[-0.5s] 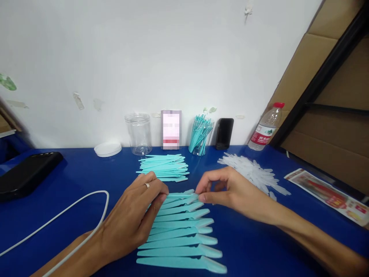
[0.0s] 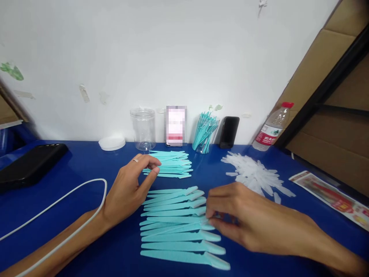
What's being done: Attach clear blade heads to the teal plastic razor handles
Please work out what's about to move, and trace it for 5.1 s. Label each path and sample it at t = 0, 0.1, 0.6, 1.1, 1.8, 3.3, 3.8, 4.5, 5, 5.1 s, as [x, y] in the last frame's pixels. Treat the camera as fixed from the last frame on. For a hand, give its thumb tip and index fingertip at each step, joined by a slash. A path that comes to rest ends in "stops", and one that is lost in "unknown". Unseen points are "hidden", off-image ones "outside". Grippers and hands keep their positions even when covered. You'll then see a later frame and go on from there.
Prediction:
teal razor handle: [181, 226] [181, 229] [178, 226] [178, 224] [177, 220] [180, 218] [181, 221] [184, 230] stops
left hand: [158, 167]/[160, 168] [159, 170]/[162, 173] [162, 174]/[165, 175] [160, 172]/[163, 174] [160, 172]/[163, 174] [160, 172]/[163, 173] [159, 172]/[162, 175] [172, 198]/[174, 194] unknown
right hand: [217, 221]/[219, 232] [219, 226]/[222, 237] [219, 233]/[220, 241] [218, 227]/[217, 237] [218, 225]/[221, 237] [222, 237]/[226, 239] [221, 231]/[225, 241] [245, 201]/[240, 193] [258, 191]/[243, 187] [257, 190]/[244, 188]

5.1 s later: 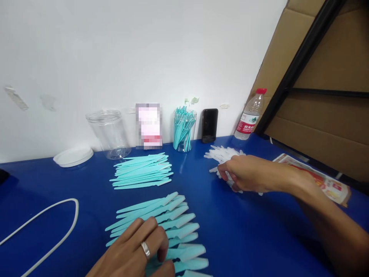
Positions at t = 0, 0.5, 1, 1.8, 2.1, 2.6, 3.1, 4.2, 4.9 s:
teal razor handle: hidden hidden hidden hidden hidden [146, 185] [145, 185] [142, 189] [146, 199]
clear blade head: hidden hidden hidden hidden hidden hidden [207, 169] [191, 172] [179, 186]
right hand: [240, 185]/[228, 184] [214, 177]/[214, 178] [206, 179]/[208, 180] [206, 179]/[209, 180] [205, 180]/[208, 181] [205, 181]/[209, 182] [208, 174]/[211, 175] [191, 176]/[193, 176] [180, 188]/[180, 188]

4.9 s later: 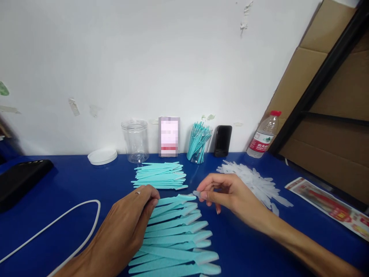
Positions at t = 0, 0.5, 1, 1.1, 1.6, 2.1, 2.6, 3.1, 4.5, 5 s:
teal razor handle: [170, 201] [174, 213] [173, 204] [173, 203] [175, 211] [163, 193] [166, 196] [175, 220] [184, 245] hidden
clear blade head: [198, 194] [195, 210] [195, 200] [196, 200] [196, 207] [182, 186] [186, 189] [198, 217] [208, 242] hidden
left hand: [158, 200]/[157, 210] [162, 214]/[163, 223] [160, 204]/[163, 208] [160, 204]/[164, 209] [162, 217]/[170, 217] [154, 198]/[155, 202] [157, 202]/[159, 203] [163, 220]/[169, 222] [165, 260]/[174, 260] [157, 211]/[161, 206]
right hand: [199, 195]/[199, 196] [194, 210]/[194, 214] [199, 199]/[200, 205] [199, 199]/[200, 204] [203, 207]/[205, 214] outside/[210, 273] [207, 260]/[216, 265] [210, 225]/[225, 228] [218, 251]/[227, 253] [241, 193]/[244, 195]

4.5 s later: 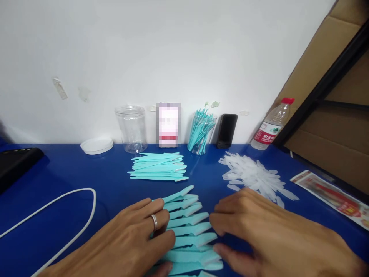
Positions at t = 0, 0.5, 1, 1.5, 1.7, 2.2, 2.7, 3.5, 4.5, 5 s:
teal razor handle: [161, 178] [161, 178] [162, 181] [161, 177] [165, 179] [171, 186] [172, 191] [175, 203] [177, 201] outside
clear blade head: hidden [236, 188] [224, 188] [217, 181] [213, 175] [204, 184] [201, 189] [200, 199] [203, 197] outside
left hand: [162, 255]/[171, 256] [153, 204]/[158, 199] [146, 183]/[150, 181] [145, 179]/[143, 186] [148, 180]/[143, 191] [152, 187]/[148, 199] [154, 191]/[150, 202] [162, 205]/[160, 218] [161, 195]/[156, 209] [146, 175]/[149, 175]
right hand: [220, 248]/[230, 250] [245, 186]/[248, 188] [231, 187]/[231, 192] [225, 184]/[223, 188] [214, 176]/[215, 181] [202, 184]/[203, 189] [201, 189]/[202, 193] [203, 200]/[205, 201] [210, 201]/[203, 198] outside/[224, 274]

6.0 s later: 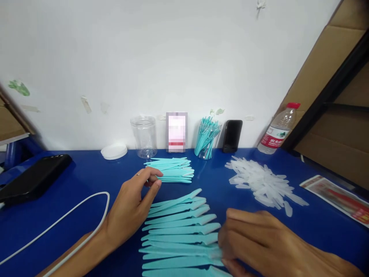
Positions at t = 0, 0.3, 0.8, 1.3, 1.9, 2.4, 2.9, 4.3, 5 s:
teal razor handle: [184, 251] [186, 254] [188, 258] [187, 260] [188, 249] stops
clear blade head: [218, 254] [220, 263] [222, 276] [221, 276] [222, 253] stops
teal razor handle: hidden hidden hidden hidden hidden [171, 180] [170, 180] [181, 188] [186, 202]
clear blade head: hidden hidden hidden hidden hidden hidden [235, 160] [211, 184] [210, 198]
left hand: [160, 180]/[163, 178] [161, 179]/[163, 178] [163, 181]/[163, 178] [160, 183]/[161, 184] [155, 181]/[160, 174] [158, 182]/[161, 180] [156, 180]/[159, 184] [165, 191]/[165, 200] [171, 204]/[171, 216]

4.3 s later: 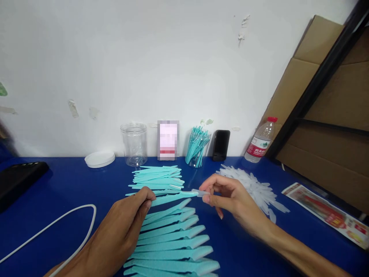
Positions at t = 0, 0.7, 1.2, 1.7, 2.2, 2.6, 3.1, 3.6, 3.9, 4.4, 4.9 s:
teal razor handle: [170, 198] [174, 213] [174, 209] [176, 192] [198, 164] [200, 160] [197, 167] [173, 197] [172, 204] [176, 201] [178, 199]
clear blade head: [200, 193] [198, 208] [196, 206] [205, 189] [217, 174] [219, 172] [215, 178] [201, 197] [199, 199] [201, 200] [202, 196]
left hand: [153, 202]/[152, 212] [158, 216]/[158, 230] [159, 212]/[157, 227] [153, 199]/[154, 198] [156, 203]/[155, 195] [166, 212]/[167, 215] [166, 213]/[169, 212] [153, 204]/[160, 191] [155, 207]/[162, 208] [157, 204]/[159, 203] [156, 207]/[158, 203]
right hand: [202, 197]/[202, 194] [202, 212]/[198, 210] [198, 209]/[195, 208] [206, 190]/[202, 189] [216, 176]/[215, 178] [220, 176]/[216, 176] [215, 180]/[212, 180] [205, 199]/[201, 202] [201, 201]/[198, 202] [202, 198]/[199, 203] [204, 198]/[203, 201]

